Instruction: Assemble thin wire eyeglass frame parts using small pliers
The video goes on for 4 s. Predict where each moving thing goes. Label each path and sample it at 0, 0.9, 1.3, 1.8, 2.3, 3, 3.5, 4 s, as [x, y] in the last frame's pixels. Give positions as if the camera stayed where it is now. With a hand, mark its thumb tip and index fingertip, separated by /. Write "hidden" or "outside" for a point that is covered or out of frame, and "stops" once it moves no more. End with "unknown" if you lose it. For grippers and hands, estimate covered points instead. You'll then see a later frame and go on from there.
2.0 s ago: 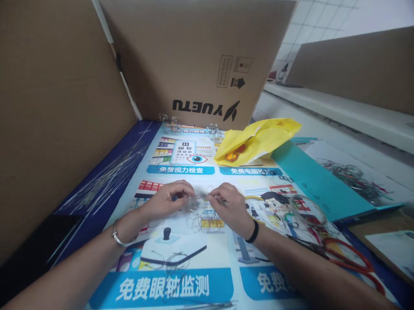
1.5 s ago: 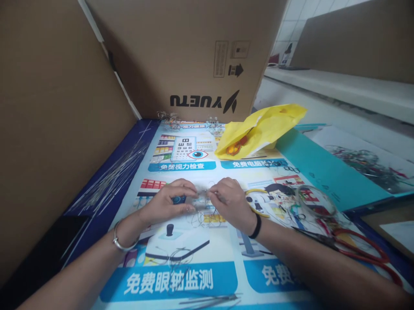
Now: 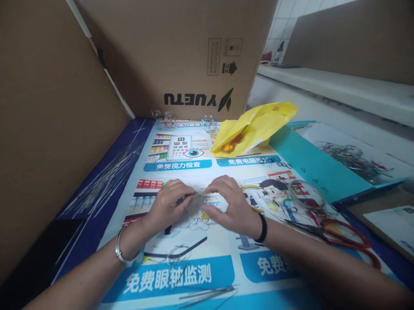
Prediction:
looped silver wire frame: [198, 211] [201, 213] [203, 213] [204, 211] [207, 211] [208, 207] stops
left hand: [193, 196]/[197, 195] [192, 200]/[196, 199] [193, 202]/[198, 203] [193, 203]/[198, 205] [194, 208]/[200, 209] [195, 207]/[200, 210] stops
right hand: [203, 206]/[205, 193] [213, 235]/[217, 236] [214, 236]/[215, 237] [211, 235]/[212, 241] [214, 230]/[214, 240] [217, 227]/[218, 238] [218, 223]/[216, 232] [220, 217]/[222, 225]

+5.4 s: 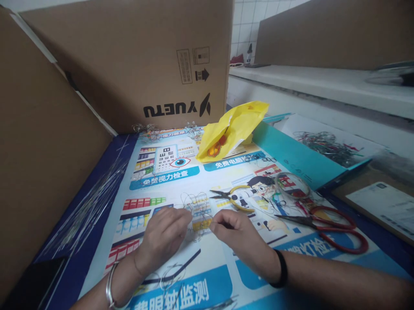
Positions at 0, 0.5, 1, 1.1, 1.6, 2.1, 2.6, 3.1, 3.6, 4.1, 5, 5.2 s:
looped silver wire frame: [199, 214] [200, 215] [199, 216] [198, 216] [199, 216] [199, 216] [199, 217] [203, 221] [203, 222] [204, 225] [204, 230] [204, 230]
left hand: [184, 223]/[192, 220] [185, 225]/[194, 224] [183, 228]/[192, 224] [183, 229]/[192, 225] [183, 229]/[192, 225] [183, 230]/[192, 225] [183, 227]/[192, 223] [185, 231]/[196, 228] [188, 237]/[198, 232] [192, 247]/[200, 240] [199, 257]/[202, 252] [198, 252]/[203, 251]
right hand: [212, 225]/[215, 233] [215, 225]/[217, 230] [215, 224]/[218, 230] [214, 223]/[218, 229] [213, 225]/[218, 231] [212, 228]/[217, 233] [215, 216]/[221, 229] [214, 211]/[212, 207] [213, 212]/[214, 214] [215, 211]/[217, 213] [217, 215]/[217, 214] [216, 215]/[217, 215]

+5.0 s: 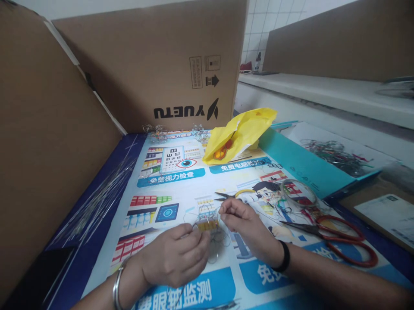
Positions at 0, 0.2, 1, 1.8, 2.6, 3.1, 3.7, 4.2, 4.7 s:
looped silver wire frame: [210, 230] [209, 230] [210, 230] [212, 232] [211, 228] [211, 227] [212, 223] [212, 223] [210, 220]
left hand: [204, 256]/[207, 251] [204, 251]/[208, 251] [206, 254]/[209, 251] [212, 259]/[214, 255] [211, 249]/[209, 252] [211, 248]/[206, 252] [200, 237]/[209, 234] [193, 227]/[204, 226] [195, 222]/[202, 216]
right hand: [223, 216]/[223, 215] [222, 217]/[223, 216] [222, 217]/[222, 217] [211, 225]/[214, 218] [214, 223]/[215, 218] [214, 223]/[217, 218] [222, 212]/[221, 216] [224, 203]/[218, 210] [222, 223]/[212, 211]

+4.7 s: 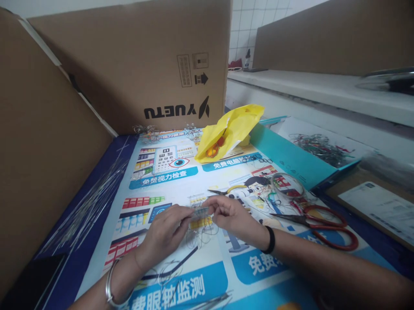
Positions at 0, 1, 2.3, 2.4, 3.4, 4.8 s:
left hand: [187, 220]/[194, 214] [188, 227]/[198, 205] [185, 225]/[194, 223] [184, 224]/[195, 223] [185, 218]/[187, 214] [185, 227]/[194, 221]
right hand: [214, 219]/[204, 208] [206, 226]/[197, 218] [212, 213]/[206, 211] [212, 214]/[206, 211] [210, 217]/[204, 216] [210, 210]/[200, 205]

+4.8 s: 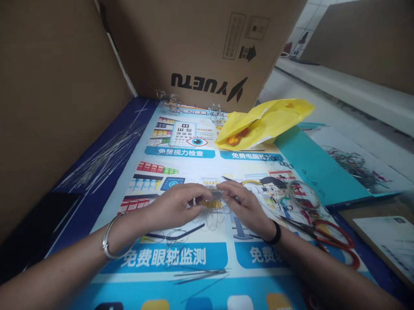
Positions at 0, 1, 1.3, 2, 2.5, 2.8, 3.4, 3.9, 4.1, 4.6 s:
looped silver wire frame: [214, 204] [218, 199] [219, 200] [220, 200] [221, 201] stops
left hand: [201, 204]/[212, 201] [209, 210]/[220, 213] [208, 210]/[218, 214] [208, 219]/[220, 215] [209, 218]/[220, 216] stops
right hand: [226, 196]/[217, 188] [230, 212]/[221, 181] [231, 208]/[223, 182] [233, 210]/[223, 183] [237, 210]/[225, 183] stops

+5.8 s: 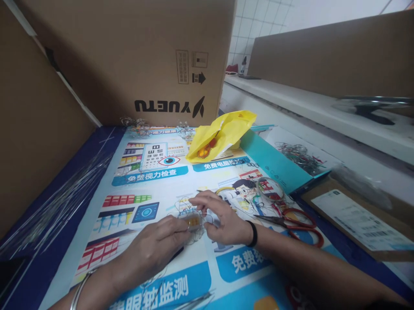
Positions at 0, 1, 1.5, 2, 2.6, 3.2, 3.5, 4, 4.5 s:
looped silver wire frame: [193, 220] [187, 213] [187, 216] [183, 215] [181, 216] [180, 217] [180, 219] [181, 218] [185, 215]
left hand: [182, 241]/[193, 238] [177, 222]/[185, 219] [174, 227]/[188, 213] [165, 214]/[178, 205] [158, 208]/[168, 204] [162, 209]/[171, 204] [165, 210]/[172, 206] [163, 212]/[175, 208] [163, 216]/[177, 207]
right hand: [210, 225]/[190, 203] [203, 215]/[194, 204] [199, 217]/[192, 219] [199, 219]/[192, 223] [200, 216]/[195, 218] [198, 222]/[190, 224] [198, 229]/[185, 226] [198, 229]/[186, 222] [205, 206]/[201, 200]

